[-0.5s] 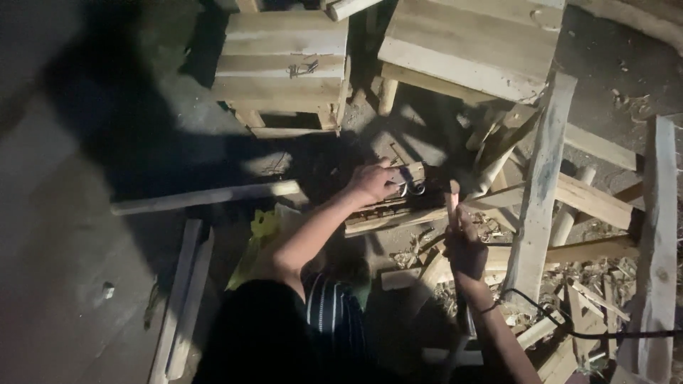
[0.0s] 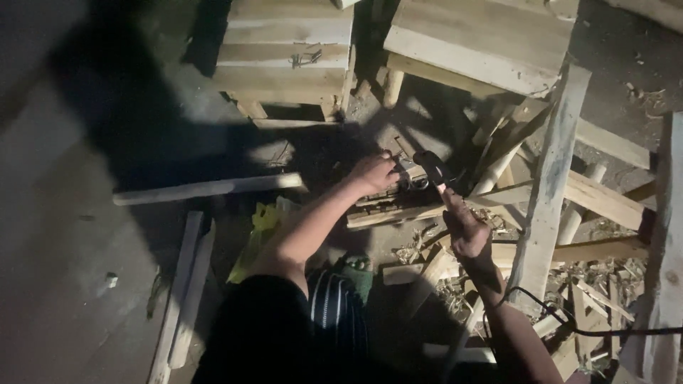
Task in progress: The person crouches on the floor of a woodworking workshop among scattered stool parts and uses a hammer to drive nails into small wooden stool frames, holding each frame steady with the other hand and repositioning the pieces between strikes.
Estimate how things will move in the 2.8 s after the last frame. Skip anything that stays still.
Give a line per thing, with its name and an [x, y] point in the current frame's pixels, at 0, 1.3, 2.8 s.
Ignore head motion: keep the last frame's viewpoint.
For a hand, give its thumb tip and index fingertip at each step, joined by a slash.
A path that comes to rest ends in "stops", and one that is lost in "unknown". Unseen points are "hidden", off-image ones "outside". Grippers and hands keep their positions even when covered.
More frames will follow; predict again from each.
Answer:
left hand: [399, 176]/[389, 173] [398, 179]/[390, 173] [409, 179]/[414, 164]
right hand: [440, 215]/[444, 196] [457, 219]/[466, 198] [450, 223]/[449, 206]

